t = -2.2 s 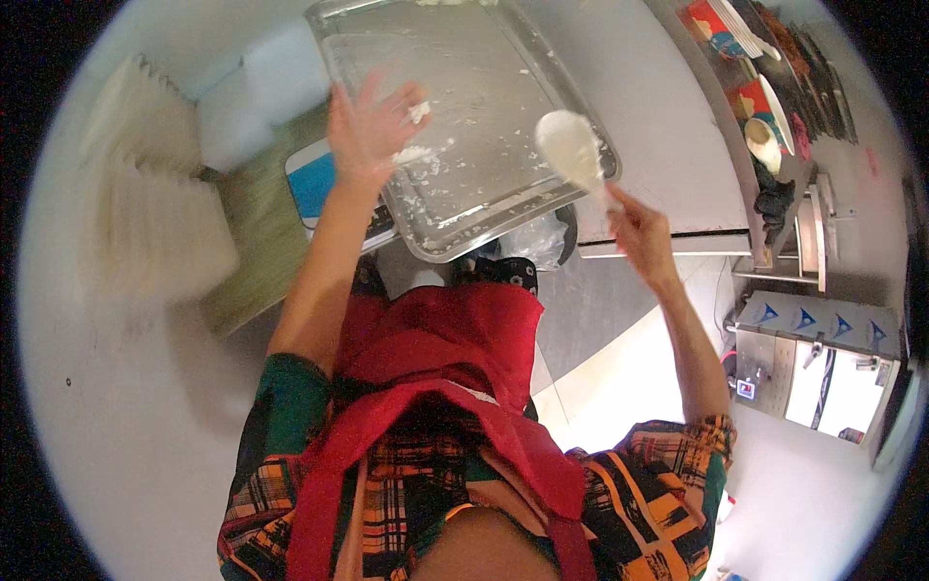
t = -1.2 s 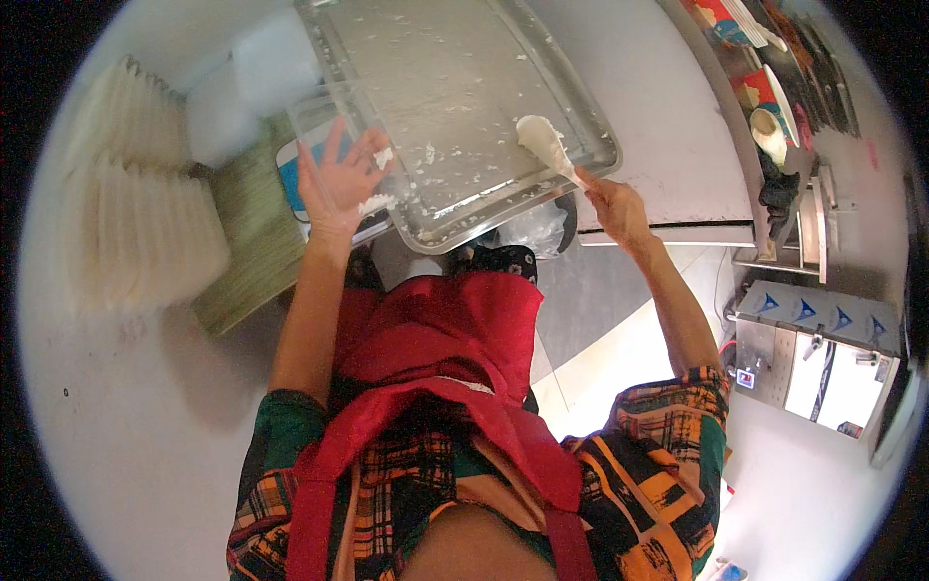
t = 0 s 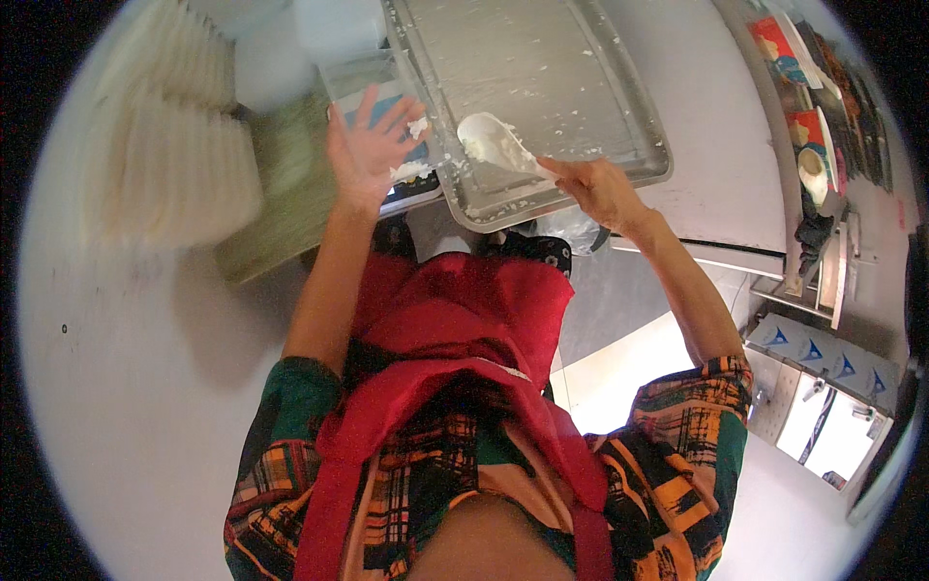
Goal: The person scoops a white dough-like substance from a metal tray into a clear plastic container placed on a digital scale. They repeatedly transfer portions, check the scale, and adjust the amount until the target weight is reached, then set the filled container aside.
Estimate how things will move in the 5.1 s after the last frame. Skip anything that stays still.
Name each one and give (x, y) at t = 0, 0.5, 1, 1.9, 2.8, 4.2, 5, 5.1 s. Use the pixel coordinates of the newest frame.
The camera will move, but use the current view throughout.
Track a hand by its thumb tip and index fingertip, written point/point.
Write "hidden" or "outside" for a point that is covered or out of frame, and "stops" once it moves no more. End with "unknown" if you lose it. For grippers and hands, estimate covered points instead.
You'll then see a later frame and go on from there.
white plastic rice paddle: (504, 148) (503, 177) (467, 157) (585, 54) outside outside outside outside
clear rectangular plastic container: (377, 119) (377, 131) (376, 130) (386, 114) (424, 121) stops
left hand: (327, 107)/(376, 90) (329, 117)/(376, 100) (327, 117)/(378, 101) (343, 98)/(393, 85) (381, 98)/(422, 92) (369, 98)/(420, 90) stops
right hand: (560, 184)/(538, 160) (545, 215)/(533, 195) (541, 223)/(520, 194) (593, 107)/(596, 76) outside outside outside outside

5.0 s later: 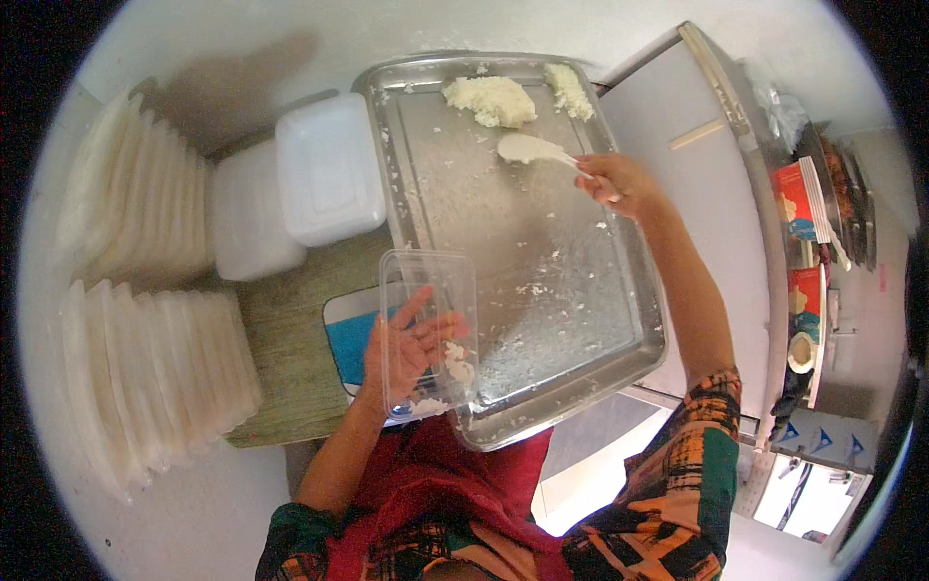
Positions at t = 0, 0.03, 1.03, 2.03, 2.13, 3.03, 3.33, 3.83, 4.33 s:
white plastic rice paddle: (541, 151) (530, 141) (511, 269) (493, 336) (534, 315) (621, 174) (598, 137) (578, 95) (605, 109)
clear rectangular plastic container: (428, 334) (430, 334) (441, 272) (431, 276) (430, 274) (434, 288) stops
left hand: (373, 309)/(430, 289) (375, 309)/(430, 289) (380, 257)/(439, 254) (380, 260)/(439, 241) (376, 260)/(436, 240) (383, 266)/(446, 250) (382, 273)/(446, 261) (371, 294)/(436, 267) (387, 279)/(443, 267)
right hand: (580, 157)/(572, 155) (568, 154)/(561, 150) (550, 324)/(541, 297) (579, 407)/(560, 385) (584, 398)/(576, 374) (629, 220)/(633, 193) (599, 164)/(600, 147) (596, 117)/(594, 111) (614, 135)/(609, 122)

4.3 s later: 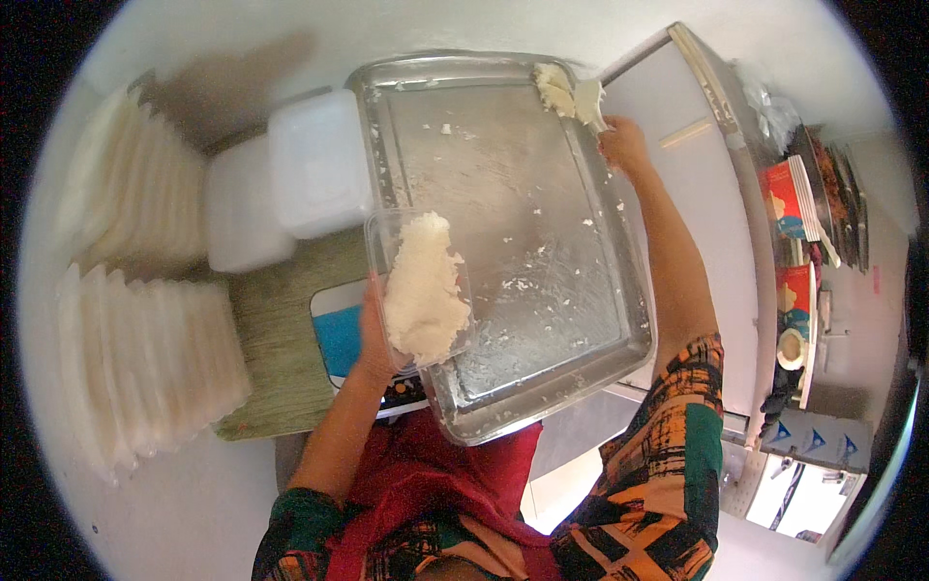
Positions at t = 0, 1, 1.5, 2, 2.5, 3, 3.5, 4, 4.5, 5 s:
white plastic rice paddle: (591, 107) (536, 136) (451, 276) (455, 338) (491, 300) (544, 169) (463, 145) (429, 183) (439, 221) (399, 316)
clear rectangular plastic container: (421, 286) (420, 285) (428, 271) (425, 272) (422, 275) (396, 324) (380, 335) (370, 329) (363, 321) (368, 334)
left hand: (372, 273)/(427, 262) (380, 269)/(422, 252) (374, 254)/(425, 237) (379, 253)/(428, 238) (376, 251)/(431, 239) (357, 298)/(417, 280) (326, 317)/(382, 289) (319, 315)/(377, 288) (310, 319)/(360, 284) (347, 367)/(359, 289)
right hand: (600, 133)/(596, 121) (556, 193)/(555, 172) (512, 328)/(497, 299) (538, 372)/(501, 347) (551, 339)/(540, 306) (558, 199)/(559, 176) (522, 173)/(505, 151) (487, 211)/(472, 188) (491, 257)/(480, 234) (501, 329)/(469, 312)

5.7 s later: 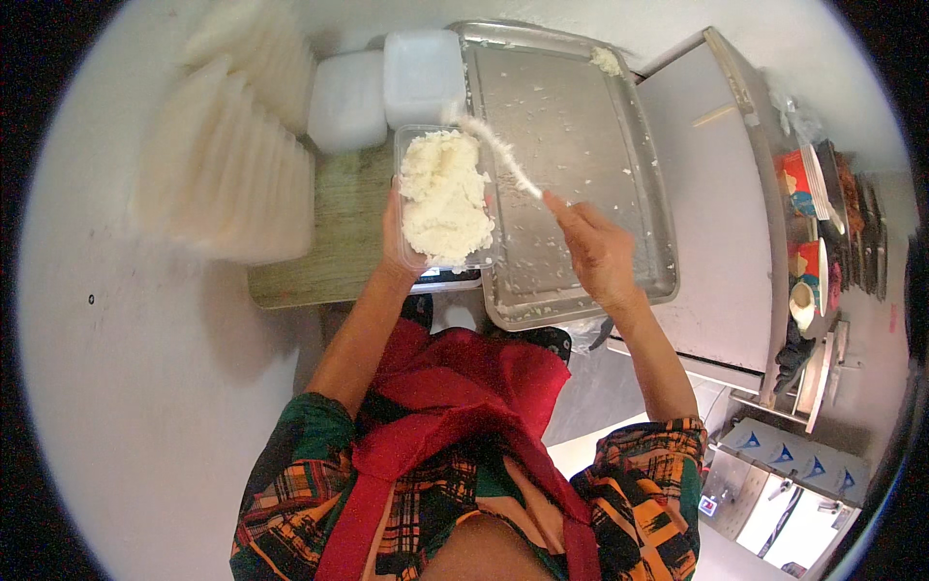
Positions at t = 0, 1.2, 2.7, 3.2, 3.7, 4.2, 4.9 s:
white plastic rice paddle: (502, 154) (567, 213) (548, 253) stops
clear rectangular plastic container: (444, 196) (376, 199) (396, 212) (411, 209) (418, 186) (417, 184) (413, 195)
left hand: (399, 174)/(448, 159) (335, 197)/(375, 170) (342, 208)/(377, 186) (353, 202)/(392, 178) (376, 183)/(405, 168) (382, 180)/(410, 166) (384, 220)/(391, 207)
right hand: (571, 229)/(549, 201) (583, 281)/(582, 255) (464, 159)/(467, 156) (444, 164)/(442, 157) (517, 235)/(513, 221) (452, 264)/(470, 230) (452, 264)/(460, 235)

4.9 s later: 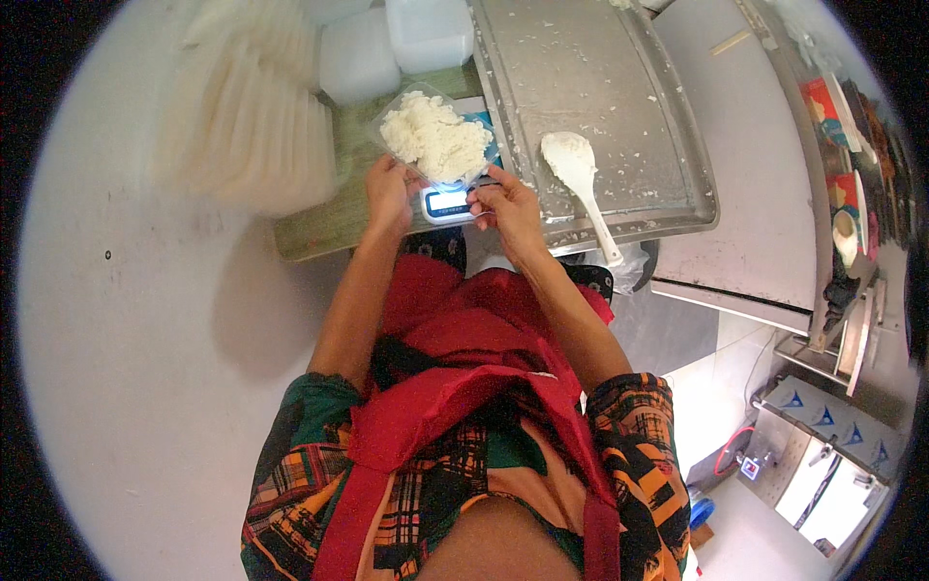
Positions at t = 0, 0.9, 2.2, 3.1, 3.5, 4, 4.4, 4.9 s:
clear plastic lid: hidden hidden hidden hidden (342, 58) (343, 64) (348, 69) (431, 111)
left hand: (404, 160)/(411, 149) (413, 170)/(401, 156) (519, 203)/(522, 191) (469, 186)/(482, 167) (345, 84)/(344, 65) (343, 80)/(341, 80) (333, 62)/(327, 62) (354, 69)/(361, 69)
right hand: (478, 194)/(485, 168) (480, 221)/(464, 184) (526, 243)/(517, 218) (579, 216)/(581, 196) (591, 217)/(596, 189) (594, 219)/(597, 192) (596, 220)/(598, 192) (543, 166)/(544, 144)

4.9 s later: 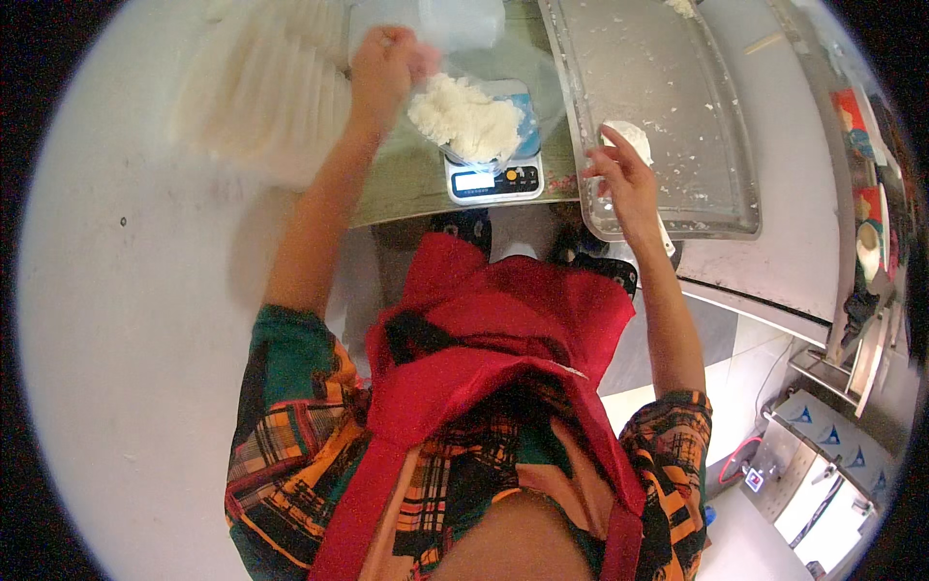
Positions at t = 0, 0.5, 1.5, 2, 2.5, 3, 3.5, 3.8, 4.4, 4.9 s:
clear rectangular plastic container: (467, 121) (467, 121) (468, 122) (467, 135) (498, 152) (500, 190) (320, 16) (199, 30) (219, 14) (242, 1)
clear plastic lid: (486, 87) (481, 123) (468, 120) (467, 132) (498, 150) (500, 188) (320, 12) (199, 26) (218, 10) outside
left hand: (406, 36)/(413, 37) (425, 95)/(432, 70) (412, 104)/(409, 110) (415, 94)/(430, 105) (426, 101)/(458, 114) (507, 124)/(482, 145) (249, 10)/(262, 7) (130, 54)/(135, 63) (211, 31)/(187, 26) (231, 55)/(197, 37)
right hand: (598, 156)/(599, 133) (546, 145)/(549, 130) (537, 121)/(531, 115) (539, 125)/(532, 112) (583, 126)/(585, 100) (583, 139)/(586, 108) (567, 49)/(577, 9) (558, 83)/(567, 43) (561, 93)/(560, 61) (510, 23)/(521, 11)

